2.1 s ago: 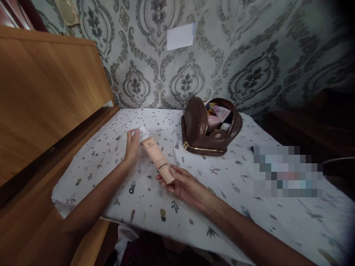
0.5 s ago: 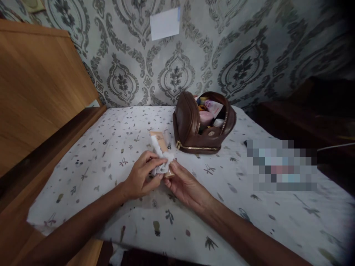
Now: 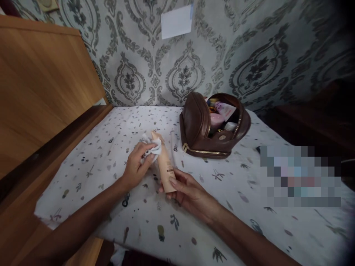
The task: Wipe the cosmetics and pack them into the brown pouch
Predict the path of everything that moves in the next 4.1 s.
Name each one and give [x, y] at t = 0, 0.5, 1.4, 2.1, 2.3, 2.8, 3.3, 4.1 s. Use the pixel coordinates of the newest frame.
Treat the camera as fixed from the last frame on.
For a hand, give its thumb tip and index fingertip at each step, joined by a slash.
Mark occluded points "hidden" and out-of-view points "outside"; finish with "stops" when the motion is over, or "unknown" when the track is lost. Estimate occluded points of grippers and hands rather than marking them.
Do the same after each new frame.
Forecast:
peach cosmetic tube: [165, 164] [167, 169] [167, 165] [153, 160] [158, 157] [169, 144] [172, 167] [173, 160]
white wipe: [153, 147] [150, 147] [138, 149] [153, 143] [148, 158] [158, 153] [153, 154] [141, 156]
left hand: [153, 153]/[158, 146] [150, 149]/[154, 141] [144, 140]/[145, 143] [132, 136]/[146, 144] [139, 137]/[158, 146] [178, 159]/[170, 154] [165, 158]/[163, 153] [146, 136]/[146, 150]
right hand: [169, 179]/[160, 171] [174, 174]/[164, 175] [182, 170]/[168, 178] [162, 186]/[161, 168] [165, 180]/[165, 167] [174, 174]/[174, 161] [184, 164]/[184, 161] [191, 162]/[189, 156]

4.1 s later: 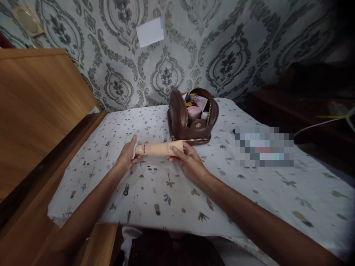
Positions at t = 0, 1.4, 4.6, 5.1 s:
peach cosmetic tube: [159, 149] [201, 122] [192, 100] [192, 101]
white wipe: [135, 151] [176, 143] [172, 155] [172, 155]
left hand: [136, 134]/[138, 146] [191, 142]/[185, 144] [175, 146]/[172, 148] [176, 146]/[172, 149]
right hand: [171, 147]/[172, 145] [194, 130]/[193, 128] [191, 115]/[190, 107] [194, 114]/[190, 109]

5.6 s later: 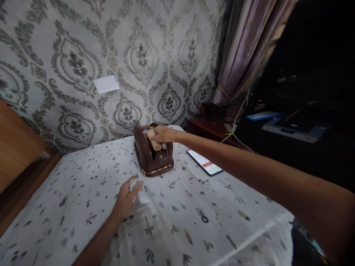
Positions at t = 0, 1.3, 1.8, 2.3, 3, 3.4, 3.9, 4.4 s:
peach cosmetic tube: [153, 139] [154, 134] [154, 135] [155, 135] [153, 130] [153, 130] [157, 135] [157, 135]
white wipe: [140, 194] [161, 148] [160, 148] [160, 149] [157, 141] [156, 142] [155, 146] [155, 145]
small pale yellow jar: hidden hidden hidden [152, 124] [165, 139] [158, 146] [161, 144] [161, 144]
left hand: [142, 178]/[140, 185] [154, 151]/[162, 144] [155, 149]/[161, 144] [153, 149]/[161, 144] [149, 139]/[156, 135] [148, 140]/[154, 135] [152, 145]/[158, 136] [158, 146]/[152, 143]
right hand: [153, 138]/[152, 138] [154, 126]/[150, 126] [156, 126]/[151, 126] [152, 127]/[151, 123] [166, 144]/[163, 140] [159, 151]/[159, 140] [165, 146]/[164, 139] [161, 143]/[159, 138]

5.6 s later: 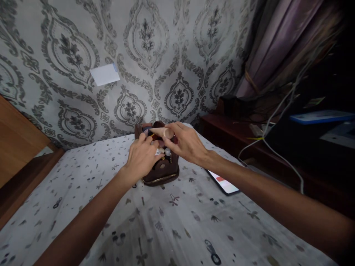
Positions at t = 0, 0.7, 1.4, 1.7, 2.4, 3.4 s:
peach cosmetic tube: [161, 133] [168, 130] [170, 130] [170, 130] [175, 115] [157, 141]
white wipe: [158, 152] [158, 155] [152, 155] [155, 155] [142, 136] [151, 146]
left hand: [161, 153]/[157, 145] [152, 158]/[163, 149] [155, 158]/[162, 147] [159, 154]/[155, 148] [151, 133]/[150, 135] [155, 150]/[158, 144]
right hand: [164, 136]/[164, 133] [179, 126]/[177, 129] [181, 124]/[180, 126] [183, 122]/[183, 125] [195, 92]/[195, 105] [153, 123]/[155, 124]

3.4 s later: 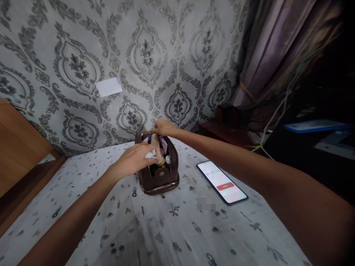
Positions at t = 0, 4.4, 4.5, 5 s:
white wipe: [151, 154] [136, 127] [136, 127] [138, 132]
left hand: [155, 158]/[157, 152] [143, 125]/[141, 122] [144, 125]/[142, 123] [143, 133]/[146, 130]
right hand: [153, 131]/[155, 132] [149, 117]/[149, 122] [148, 119]/[151, 123] [148, 134]/[148, 132]

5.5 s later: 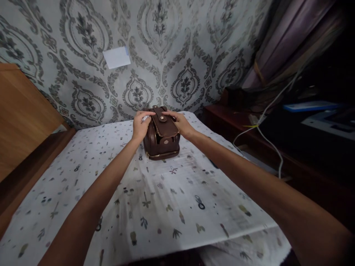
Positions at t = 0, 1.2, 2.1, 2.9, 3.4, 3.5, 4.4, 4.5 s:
white wipe: [145, 118] [132, 155] [126, 161] stops
left hand: [150, 117]/[155, 114] [138, 158]/[137, 149] [122, 166]/[124, 160] stops
right hand: [162, 122]/[161, 114] [167, 141]/[167, 126] stops

